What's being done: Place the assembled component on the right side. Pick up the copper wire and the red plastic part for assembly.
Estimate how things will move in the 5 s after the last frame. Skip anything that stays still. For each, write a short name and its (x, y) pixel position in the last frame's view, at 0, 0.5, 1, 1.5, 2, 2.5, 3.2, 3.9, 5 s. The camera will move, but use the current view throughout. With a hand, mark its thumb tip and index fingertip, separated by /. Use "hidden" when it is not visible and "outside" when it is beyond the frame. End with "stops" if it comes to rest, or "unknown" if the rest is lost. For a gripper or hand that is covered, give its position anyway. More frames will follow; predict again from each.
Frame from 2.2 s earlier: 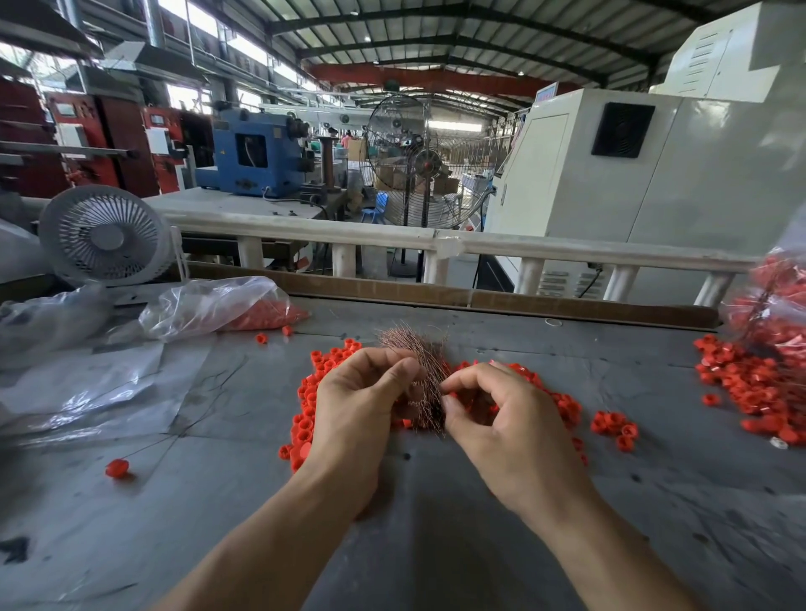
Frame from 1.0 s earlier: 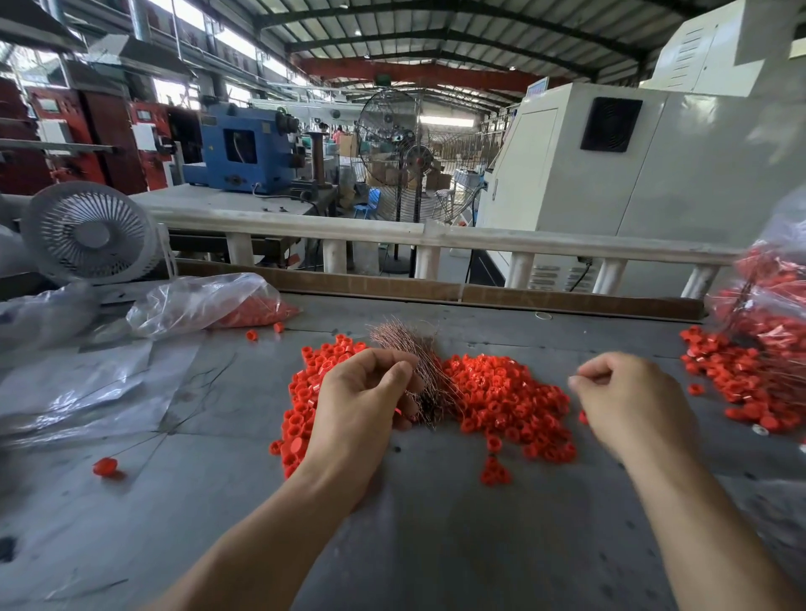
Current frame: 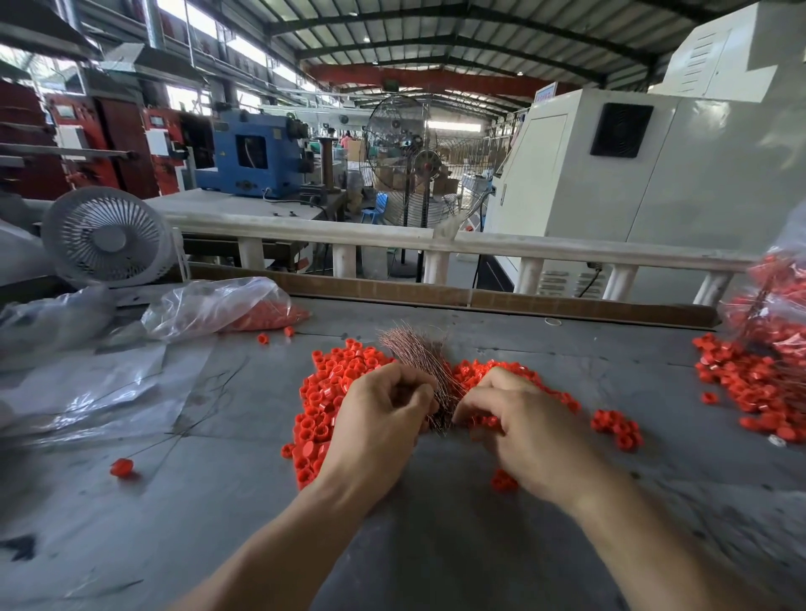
thin twisted copper wire: hidden hidden hidden (471, 377) (459, 385) (453, 394) (450, 392) stops
left hand: (425, 388)/(438, 389) (432, 394)/(445, 393) (428, 398)/(450, 398) (428, 389)/(457, 397) (454, 381)/(462, 392) (448, 396)/(449, 400) (441, 375)/(439, 380) (432, 369)/(436, 387) (423, 365)/(434, 380)
right hand: (478, 427)/(453, 418) (496, 415)/(451, 413) (478, 417)/(453, 415) (496, 353)/(492, 347) (460, 389)/(449, 369) (458, 410)/(444, 407) (455, 390)/(456, 398) (456, 386)/(461, 396) (453, 387)/(461, 404)

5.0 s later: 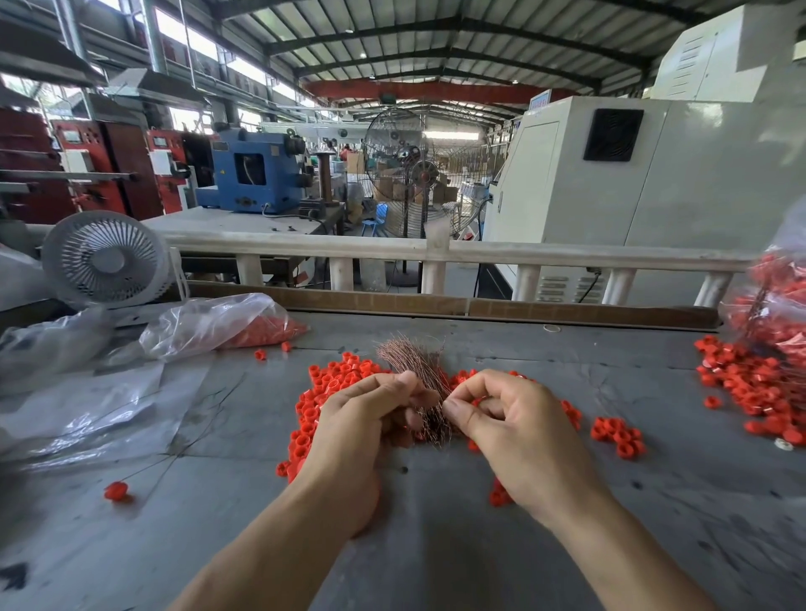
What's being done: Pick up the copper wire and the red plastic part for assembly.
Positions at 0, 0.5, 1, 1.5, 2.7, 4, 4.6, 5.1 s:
thin twisted copper wire: (438, 402) (503, 398) (507, 395) hidden (460, 397) (446, 388) stops
left hand: (416, 378)/(426, 393) (406, 390)/(407, 403) (419, 421)/(409, 406) (450, 436)/(449, 435) (444, 407)/(446, 385) (445, 395)/(443, 372) (447, 396)/(449, 375) (443, 395)/(441, 377)
right hand: (446, 399)/(454, 417) (501, 378)/(500, 394) (506, 381)/(504, 395) (484, 454)/(486, 446) (464, 383)/(466, 389) (450, 385)/(448, 395) (455, 382)/(456, 387) (453, 388)/(454, 397)

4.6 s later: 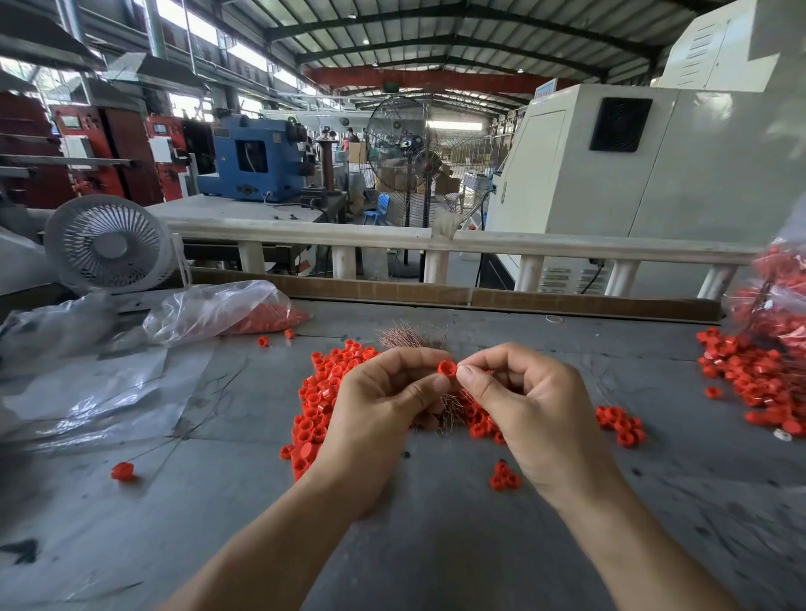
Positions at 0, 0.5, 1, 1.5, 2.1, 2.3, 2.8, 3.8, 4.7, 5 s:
thin twisted copper wire: (458, 372) (452, 372) (457, 371) (459, 373) (458, 372) (448, 378) (448, 384) (449, 385) (449, 402) (449, 399)
left hand: (450, 382)/(453, 362) (446, 381)/(444, 363) (447, 382)/(449, 363) (438, 375)/(449, 364) (435, 375)/(451, 361) (429, 371)/(442, 359) (429, 362)/(441, 358) (432, 364)/(439, 360) (429, 375)/(441, 380) (431, 376)/(448, 381)
right hand: (459, 368)/(460, 373) (456, 374)/(457, 383) (458, 374)/(459, 385) (461, 372)/(462, 383) (464, 371)/(460, 385) (477, 381)/(455, 376) (469, 391)/(438, 373) (473, 396)/(440, 376) (493, 439)/(496, 441) (484, 467)/(494, 460)

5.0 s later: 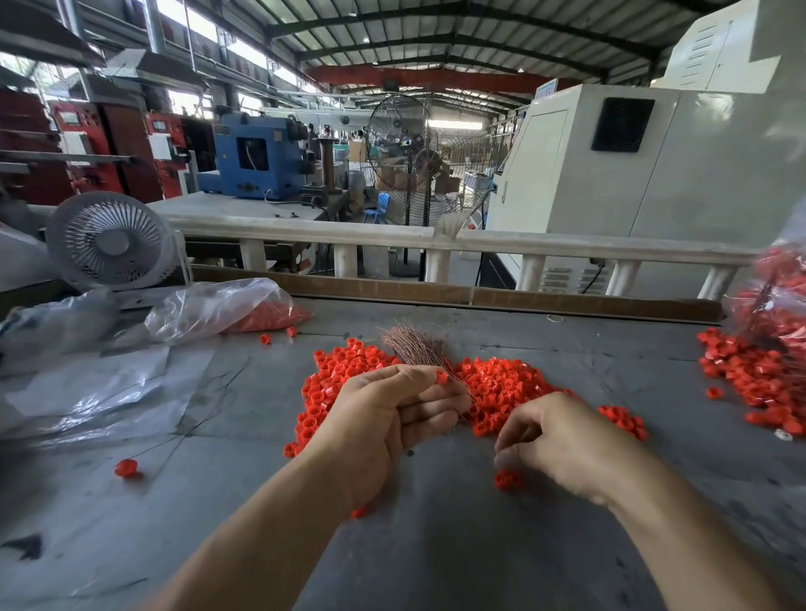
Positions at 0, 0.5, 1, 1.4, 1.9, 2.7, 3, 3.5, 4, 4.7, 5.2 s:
red plastic cup-shaped cap: (442, 377) (444, 380) (448, 382) (455, 376) (458, 370) (457, 371) (452, 369) (456, 374) (460, 376) (445, 358) hidden
small red plastic insert: (504, 470) (496, 421) (487, 368) (470, 362) (462, 364) (460, 367) (456, 365) (459, 371) (463, 373) (448, 355) hidden
left hand: (436, 374)/(453, 380) (440, 376)/(451, 382) (442, 378)/(452, 381) (449, 373)/(458, 374) (452, 370)/(458, 365) (451, 376)/(460, 372) (447, 370)/(459, 369) (449, 373)/(460, 376) (447, 377)/(466, 383) (446, 369)/(450, 358) (459, 387)/(462, 379)
right hand: (487, 466)/(498, 459) (486, 446)/(500, 453) (490, 365)/(492, 370) (472, 368)/(474, 362) (466, 374)/(465, 366) (463, 377)/(453, 367) (455, 384)/(446, 366) (461, 385)/(456, 374) (468, 382)/(465, 380) (463, 363)/(466, 352) (452, 371)/(445, 400)

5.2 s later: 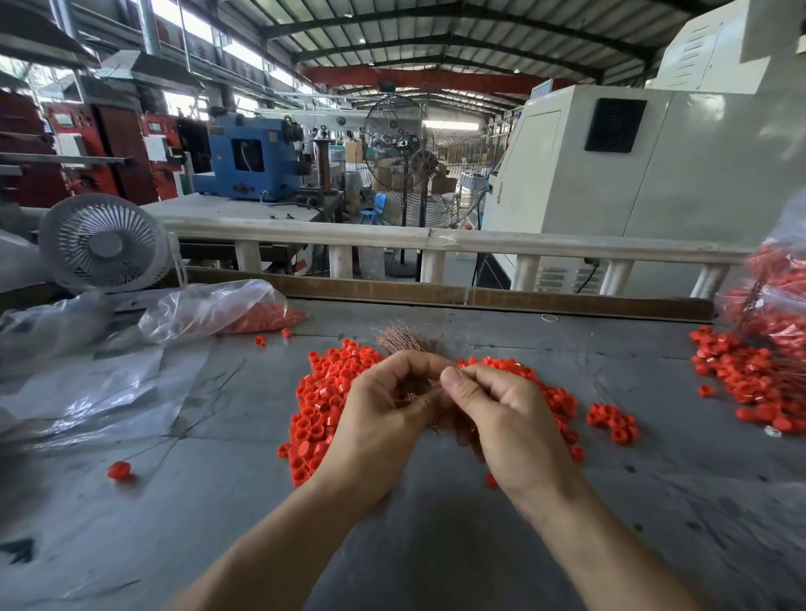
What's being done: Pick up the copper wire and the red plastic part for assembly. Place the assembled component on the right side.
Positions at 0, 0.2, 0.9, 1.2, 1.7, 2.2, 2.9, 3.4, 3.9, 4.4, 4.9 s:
thin twisted copper wire: hidden hidden (430, 379) (418, 379) (412, 376) (407, 371) (411, 376) (412, 374) (408, 377) (519, 364) (613, 389)
left hand: (451, 386)/(454, 378) (445, 393)/(462, 378) (419, 368)/(418, 371) (396, 359)/(394, 363) (390, 346)/(388, 354) (386, 341)/(381, 348) (389, 342)/(387, 351) (388, 340)/(390, 351) (383, 337)/(386, 352) (384, 346)/(394, 346) (384, 364)/(396, 365)
right hand: (444, 370)/(437, 400) (453, 372)/(455, 404) (434, 398)/(436, 386) (435, 399)/(433, 387) (431, 405)/(431, 392) (427, 406)/(425, 400) (430, 417)/(433, 405) (432, 412)/(435, 407) (428, 418)/(431, 413) (514, 373)/(521, 367) (611, 402)/(627, 411)

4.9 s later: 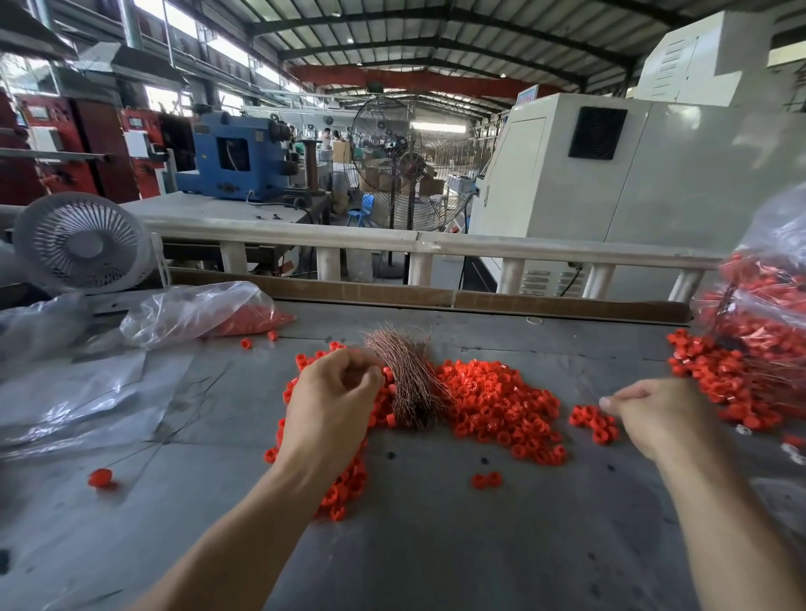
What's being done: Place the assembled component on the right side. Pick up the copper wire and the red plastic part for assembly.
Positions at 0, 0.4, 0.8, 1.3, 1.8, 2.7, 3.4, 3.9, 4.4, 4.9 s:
thin twisted copper wire: hidden hidden hidden hidden (426, 380) (423, 370) (551, 350) (527, 398) (510, 410) (519, 428)
left hand: (372, 367)/(385, 368) (382, 385)/(390, 386) (414, 399)/(411, 370) (411, 385)/(409, 385) (423, 376)/(425, 380) (397, 356)/(400, 358) (378, 384)/(371, 375) (378, 408)/(372, 399) (379, 408)/(372, 406) (364, 402)/(369, 406)
right hand: (593, 403)/(608, 411) (590, 400)/(603, 416) (450, 401)/(456, 394) (426, 402)/(431, 398) (420, 389)/(418, 388) (436, 373)/(433, 380) (554, 332)/(556, 332) (537, 347)/(535, 346) (518, 356)/(514, 358) (511, 370)/(516, 376)

